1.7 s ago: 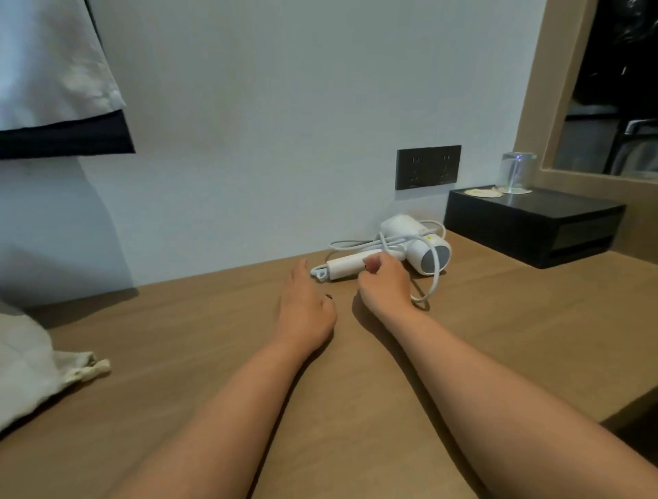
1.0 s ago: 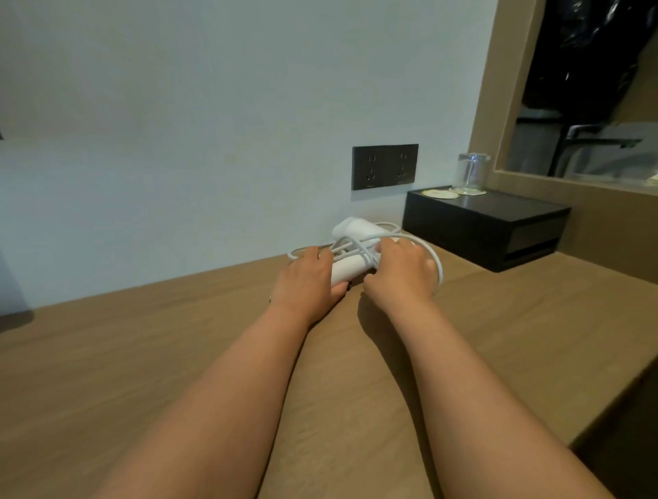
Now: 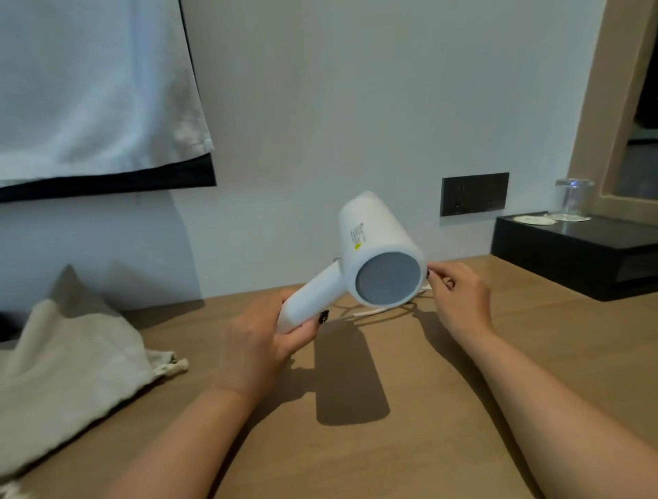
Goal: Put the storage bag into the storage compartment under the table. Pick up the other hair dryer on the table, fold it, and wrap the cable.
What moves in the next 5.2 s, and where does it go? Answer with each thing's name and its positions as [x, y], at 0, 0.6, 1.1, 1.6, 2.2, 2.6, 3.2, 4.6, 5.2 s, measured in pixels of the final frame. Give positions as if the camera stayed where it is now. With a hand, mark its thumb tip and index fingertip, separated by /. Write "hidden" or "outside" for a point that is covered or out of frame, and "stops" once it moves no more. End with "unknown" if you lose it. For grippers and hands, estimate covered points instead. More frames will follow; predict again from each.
white folding hair dryer with cord: [365, 257] [322, 235] [379, 242] [338, 266] [300, 313] [275, 307] [261, 312] [252, 298] [250, 309]
left hand: [316, 319]/[304, 300] [295, 298]/[277, 289] [300, 295]/[296, 284] [271, 317]/[238, 260] [292, 354]/[294, 322] [275, 338]/[269, 320] [257, 327]/[268, 335] [255, 306]/[268, 305] [256, 297]/[266, 301]
right hand: [430, 274]/[427, 263] [310, 276]/[311, 264] [370, 237]/[356, 250] [337, 306]/[339, 296] [314, 357]/[311, 352] [309, 340]/[315, 333] [321, 343]/[330, 329] [301, 314]/[313, 325] [285, 302]/[290, 312]

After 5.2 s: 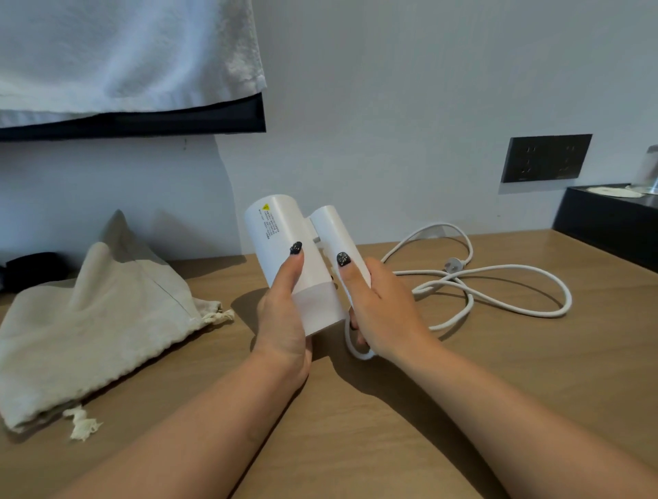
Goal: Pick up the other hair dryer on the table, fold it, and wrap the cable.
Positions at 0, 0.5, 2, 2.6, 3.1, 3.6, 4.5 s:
white folding hair dryer with cord: [303, 262] [337, 273] [274, 216] [294, 227] [306, 232] [305, 230] [299, 219]
left hand: [309, 251]/[319, 256] [284, 239]/[295, 245] [258, 229]/[228, 236] [293, 266]/[247, 223] [288, 277]/[265, 221] [262, 255]/[273, 247] [297, 263]/[258, 205]
right hand: [340, 259]/[341, 270] [397, 243]/[383, 243] [285, 307]/[290, 310] [333, 214]/[287, 287] [323, 234]/[316, 262] [316, 261]/[317, 272] [342, 262]/[322, 271]

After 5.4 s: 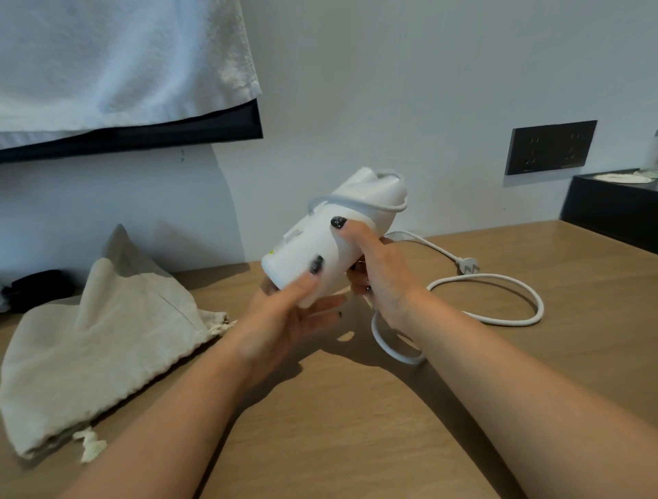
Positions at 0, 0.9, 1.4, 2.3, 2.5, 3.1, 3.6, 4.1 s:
white folding hair dryer with cord: [334, 231] [319, 211] [304, 222] [290, 232] [297, 232] [283, 250] [310, 255] [291, 233]
left hand: [326, 273]/[318, 256] [317, 274]/[290, 241] [307, 272]/[266, 236] [299, 285]/[258, 234] [302, 287]/[262, 234] [271, 297]/[256, 244] [278, 286]/[283, 244] [241, 248]/[269, 224]
right hand: [336, 231]/[335, 251] [331, 239]/[322, 240] [315, 242]/[320, 271] [320, 268]/[333, 281] [327, 267]/[343, 283] [335, 241]/[369, 269] [340, 247]/[361, 276] [322, 228]/[347, 263]

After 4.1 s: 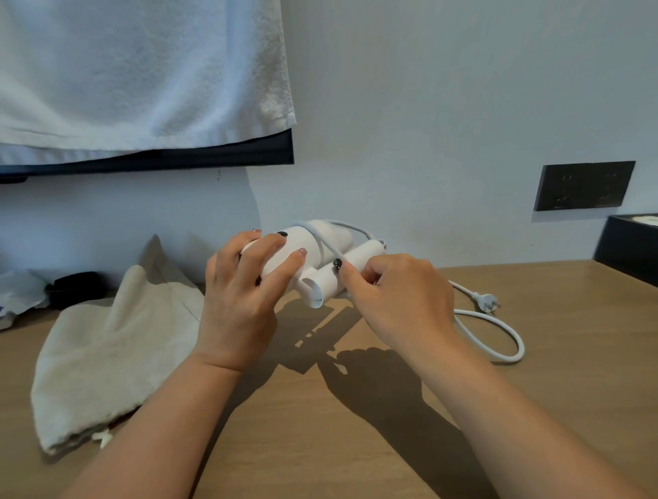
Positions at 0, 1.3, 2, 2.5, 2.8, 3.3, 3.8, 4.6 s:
white folding hair dryer with cord: [314, 257] [315, 251] [326, 241] [317, 245] [316, 245] [329, 261] [351, 264] [344, 261]
left hand: [265, 268]/[293, 248] [275, 258]/[298, 249] [329, 295]/[289, 249] [315, 289]/[311, 280] [319, 296]/[299, 280] [321, 313]/[299, 252] [312, 310]/[318, 246] [329, 305]/[337, 293]
right hand: [344, 255]/[366, 291] [332, 274]/[340, 295] [347, 267]/[356, 289] [349, 272]/[348, 285] [360, 307]/[366, 326] [369, 271]/[353, 305] [366, 242]/[349, 276] [351, 253]/[358, 296]

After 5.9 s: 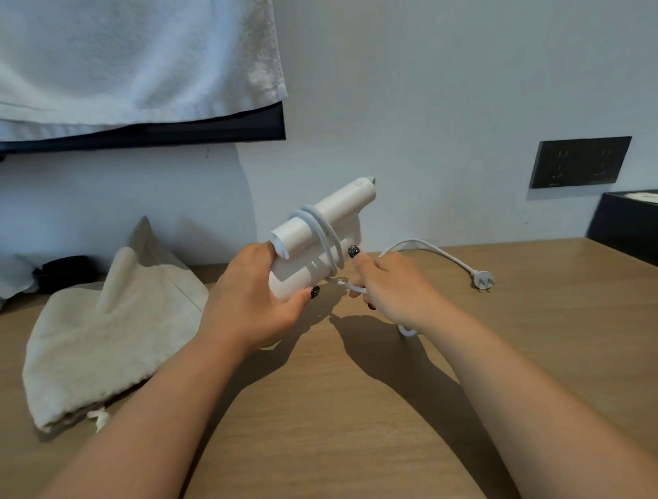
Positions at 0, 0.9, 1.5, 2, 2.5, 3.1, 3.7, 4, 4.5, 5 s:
white folding hair dryer with cord: [319, 245] [338, 258] [332, 249] [323, 247] [319, 238] [302, 226] [344, 238] [355, 237] [362, 240] [319, 231]
left hand: [310, 287]/[283, 241] [323, 298]/[281, 207] [329, 291]/[324, 282] [321, 295]/[291, 269] [320, 278]/[276, 247] [310, 272]/[259, 244] [347, 290]/[301, 223] [348, 280]/[305, 214] [333, 280]/[359, 280] [270, 241]/[311, 258]
right hand: [357, 247]/[356, 294] [352, 238]/[342, 272] [347, 234]/[355, 271] [342, 249]/[357, 296] [346, 250]/[372, 300] [358, 261]/[361, 257] [345, 223]/[351, 235] [356, 232]/[344, 227] [349, 269]/[344, 239] [333, 282]/[332, 254]

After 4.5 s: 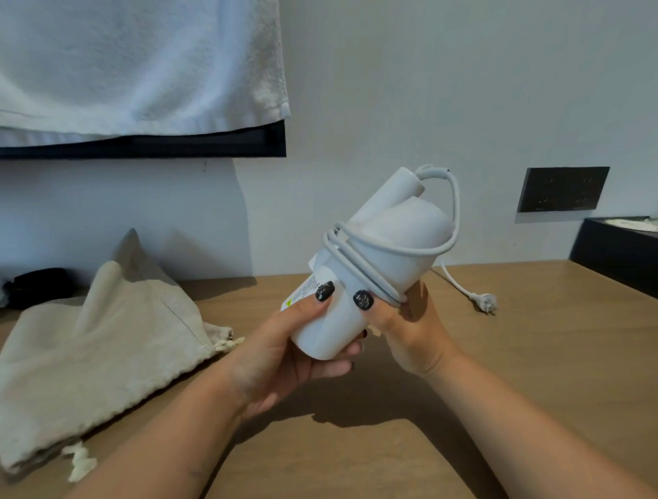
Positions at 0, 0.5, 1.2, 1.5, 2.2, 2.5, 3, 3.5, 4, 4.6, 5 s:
white folding hair dryer with cord: [368, 262] [322, 251] [282, 241] [297, 254] [310, 265] [323, 268] [329, 270] [344, 278] [342, 266] [297, 240] [338, 264]
left hand: [343, 305]/[364, 304] [273, 262]/[312, 279] [238, 249]/[275, 263] [256, 257]/[274, 269] [306, 285]/[266, 267] [329, 314]/[286, 265] [312, 320]/[295, 257] [316, 326]/[302, 258] [322, 311]/[322, 301] [301, 287]/[267, 252] [318, 318]/[308, 247]
right hand: [355, 292]/[347, 260] [334, 303]/[333, 274] [347, 285]/[354, 317] [337, 293]/[345, 321] [332, 301]/[355, 320] [341, 310]/[368, 335] [373, 265]/[343, 316] [361, 260]/[347, 286] [357, 268]/[354, 282] [383, 249]/[378, 299] [374, 245]/[371, 262]

